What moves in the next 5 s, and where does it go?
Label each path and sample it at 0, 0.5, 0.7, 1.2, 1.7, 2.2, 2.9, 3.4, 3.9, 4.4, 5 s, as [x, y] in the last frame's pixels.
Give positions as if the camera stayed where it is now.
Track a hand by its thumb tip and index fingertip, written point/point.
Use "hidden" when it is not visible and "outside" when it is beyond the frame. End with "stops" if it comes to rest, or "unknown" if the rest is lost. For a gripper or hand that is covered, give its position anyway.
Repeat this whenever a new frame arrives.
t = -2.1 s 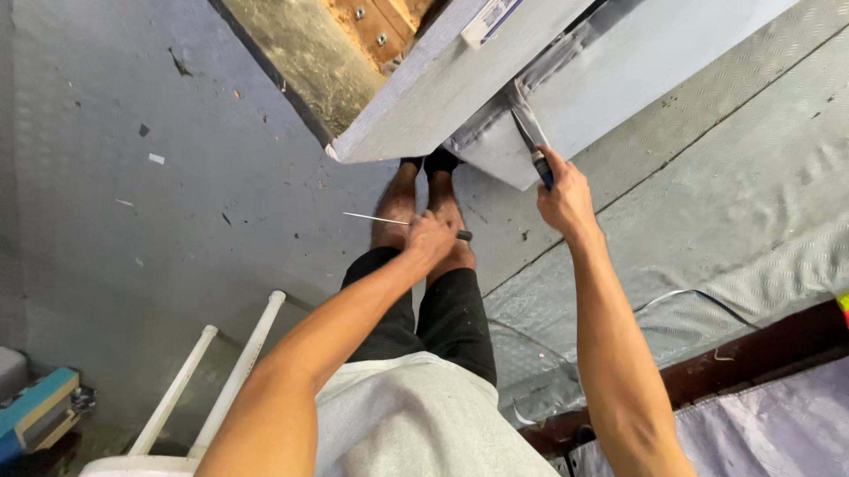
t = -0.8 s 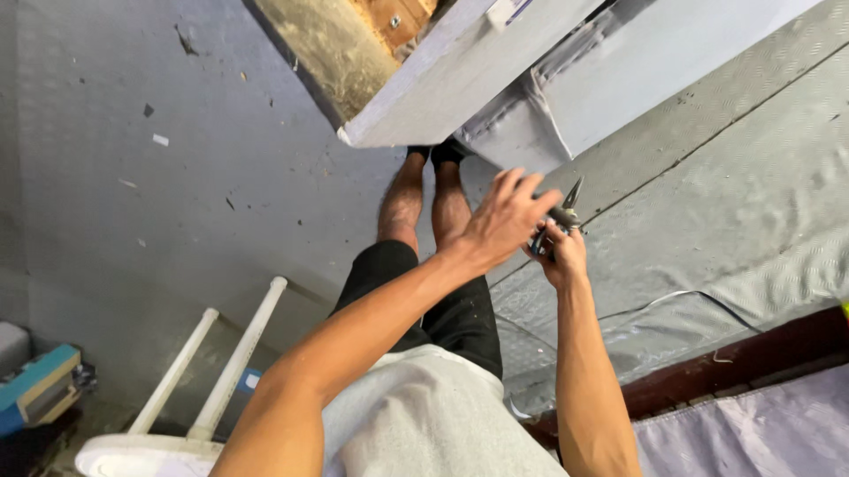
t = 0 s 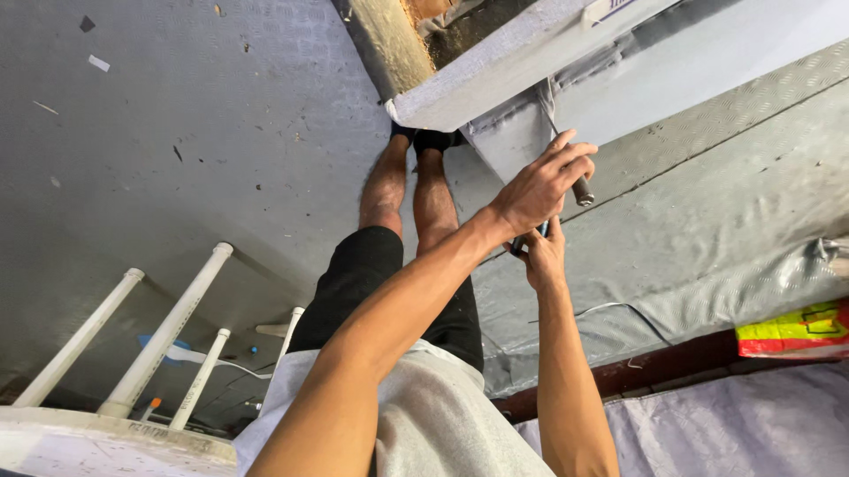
long screwdriver with dark handle: [568, 158] [562, 148] [577, 139] [612, 120] [618, 112] [619, 113] [648, 93] [654, 77] [640, 122] [600, 127] [607, 125]
blue-handled needle-nose pliers: [536, 231] [546, 226] [566, 221] [655, 151] [733, 182] [705, 169] [780, 110] [730, 196] [694, 200] [662, 203] [724, 197]
left hand: [559, 175]/[583, 170] [557, 168]/[574, 162] [589, 155]/[601, 150] [618, 145]/[640, 125] [619, 132]/[638, 115] [628, 119]/[642, 99] [668, 87]/[685, 63] [696, 63]/[712, 45] [663, 131]/[686, 108] [608, 148]/[634, 125] [604, 138]/[636, 120]
right hand: [523, 220]/[531, 206] [532, 220]/[540, 206] [552, 217]/[578, 193] [640, 214]/[706, 145] [653, 208]/[740, 151] [660, 193]/[751, 135] [706, 162]/[791, 97] [672, 226]/[756, 189] [636, 235]/[715, 196] [610, 239]/[686, 198] [627, 217]/[699, 159]

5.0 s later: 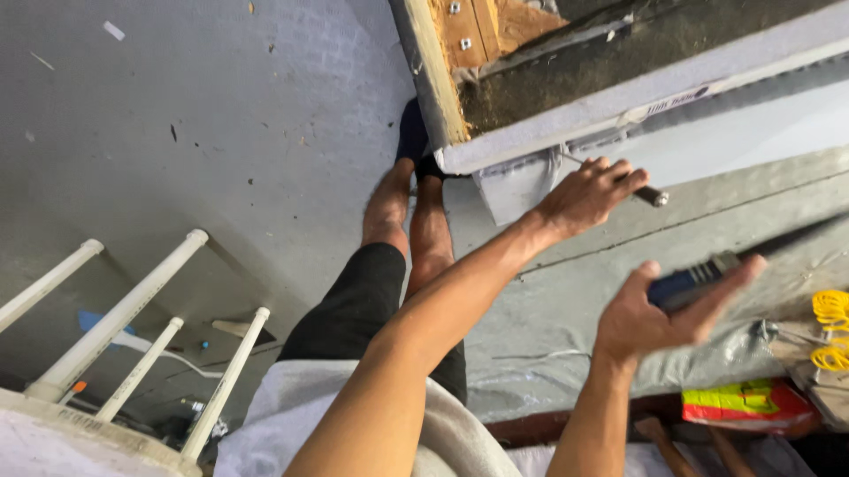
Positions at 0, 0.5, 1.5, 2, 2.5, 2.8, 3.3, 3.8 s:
long screwdriver with dark handle: [614, 178] [615, 176] [558, 190] [567, 180] [610, 171] [610, 168] [624, 166] [633, 131]
blue-handled needle-nose pliers: [726, 262] [701, 227] [575, 244] [605, 281] [659, 238] [658, 222] [706, 231] [627, 281]
left hand: [609, 188]/[641, 177] [615, 191]/[649, 174] [553, 204]/[572, 196] [566, 197]/[582, 190] [605, 177]/[634, 162] [609, 177]/[641, 149] [635, 166]/[660, 140] [666, 134]/[681, 120]
right hand: [634, 265]/[710, 226] [631, 253]/[721, 226] [554, 277]/[587, 238] [575, 267]/[622, 236] [618, 245]/[702, 218] [617, 234]/[694, 198] [640, 245]/[726, 217] [599, 299]/[625, 277]

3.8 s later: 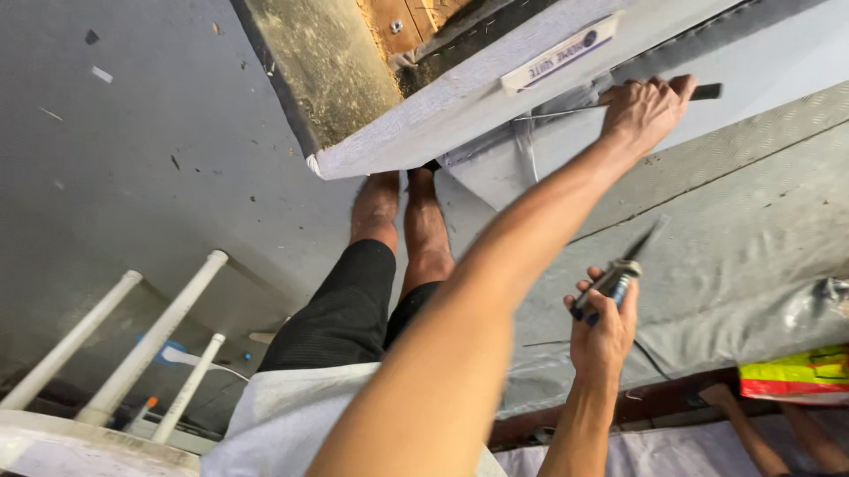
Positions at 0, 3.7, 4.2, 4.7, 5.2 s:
long screwdriver with dark handle: [617, 105] [401, 54] [396, 70] [386, 104] [572, 265]
blue-handled needle-nose pliers: [620, 272] [488, 194] [512, 249] [491, 279] [500, 288]
left hand: [653, 101]/[668, 83] outside unknown
right hand: [590, 296]/[619, 268] [472, 204]/[481, 202] [505, 260]/[516, 251] [480, 290]/[481, 289] [493, 305]/[495, 301]

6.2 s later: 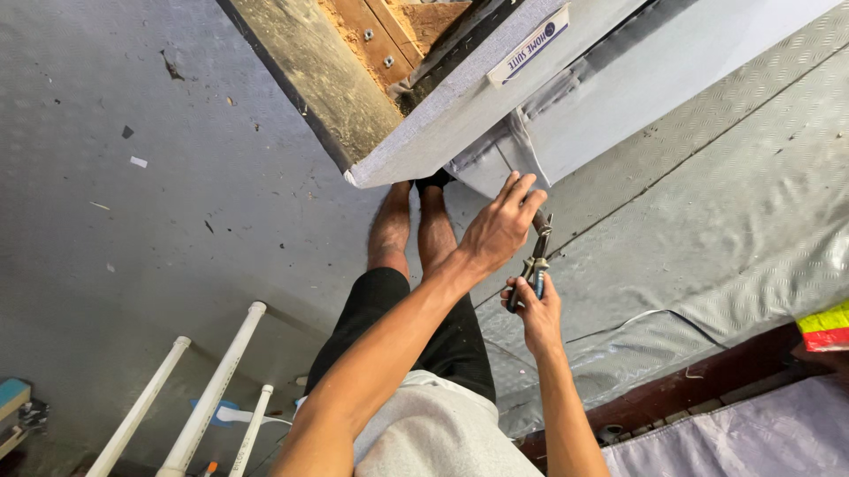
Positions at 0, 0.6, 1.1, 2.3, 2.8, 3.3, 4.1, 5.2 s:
long screwdriver with dark handle: [523, 188] [518, 180] [519, 175] [548, 203] [552, 186] [530, 181] [531, 189] [539, 200]
blue-handled needle-nose pliers: [536, 262] [582, 249] [584, 255] [622, 271] [644, 280] [636, 283] [598, 278] [620, 271]
left hand: [519, 211]/[538, 193] [531, 195]/[535, 176] [529, 190]/[531, 172] [572, 229]/[571, 217] [567, 209]/[580, 197] [530, 212]/[556, 193] [529, 212]/[554, 193] [562, 233]/[560, 225]
right hand: [521, 280]/[522, 277] [552, 277]/[602, 237] [553, 271]/[590, 241] [580, 295]/[641, 268] [599, 305]/[667, 282] [579, 290]/[654, 288] [552, 277]/[615, 266] [589, 293]/[633, 267]

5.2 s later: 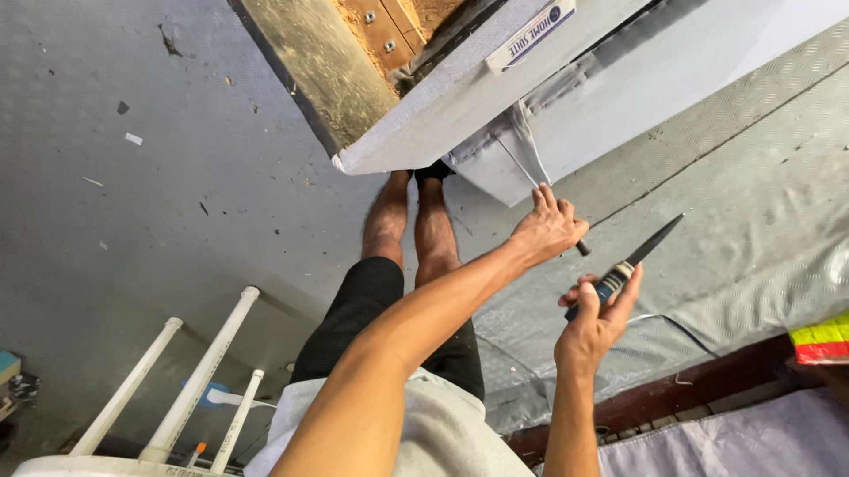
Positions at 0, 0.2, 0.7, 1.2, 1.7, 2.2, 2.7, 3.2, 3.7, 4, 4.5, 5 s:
long screwdriver with dark handle: [543, 196] [541, 203] [444, 235] [431, 218] [471, 212] [533, 195] [526, 195] [527, 183] [545, 169] [545, 175] [548, 195] [430, 217]
blue-handled needle-nose pliers: [622, 270] [607, 275] [521, 193] [513, 179] [543, 236] [534, 267] [537, 260] [606, 227] [610, 244] [594, 208] [665, 270] [540, 210]
left hand: [565, 230]/[564, 222] [567, 240]/[561, 231] [472, 253]/[479, 241] [460, 232]/[462, 224] [485, 224]/[494, 211] [544, 225]/[560, 212] [535, 224]/[547, 208] [543, 199]/[552, 188] [557, 192]/[569, 171] [560, 198]/[573, 179] [577, 226]/[572, 213] [477, 179]/[473, 163]
right hand: [589, 291]/[635, 267] [591, 298]/[605, 264] [528, 213]/[529, 181] [524, 198]/[521, 169] [539, 236]/[539, 230] [522, 280]/[523, 272] [523, 271]/[526, 264] [562, 259]/[634, 225] [576, 264]/[612, 218] [587, 263]/[630, 222] [609, 282]/[668, 260] [540, 234]/[546, 201]

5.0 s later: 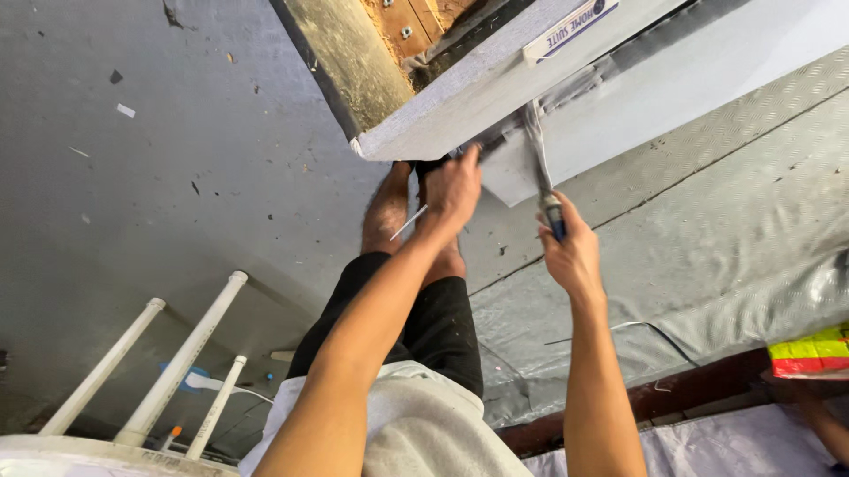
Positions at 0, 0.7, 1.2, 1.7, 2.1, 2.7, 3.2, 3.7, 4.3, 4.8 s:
long screwdriver with dark handle: [432, 201] [449, 162] [484, 179] [517, 198] [515, 190] [521, 184] [536, 162] [533, 148] [538, 153] [550, 199]
blue-handled needle-nose pliers: [548, 200] [512, 167] [544, 251] [517, 277] [514, 269] [512, 267] [565, 235] [610, 193] [619, 210] [638, 223]
left hand: [484, 165]/[480, 147] [483, 135]/[458, 127] [523, 175]/[522, 166] [526, 224]/[543, 217] [521, 214]/[539, 205] [530, 206]/[546, 191] [543, 178]/[566, 155] [544, 161]/[556, 135] [546, 167]/[561, 139] [577, 230]/[580, 217]
right hand: [546, 225]/[555, 191] [523, 194]/[523, 163] [537, 257]/[536, 254] [507, 287]/[508, 287] [503, 277]/[504, 276] [503, 273]/[503, 273] [544, 251]/[568, 227] [567, 216]/[612, 168] [565, 225]/[600, 174] [584, 243]/[652, 217]

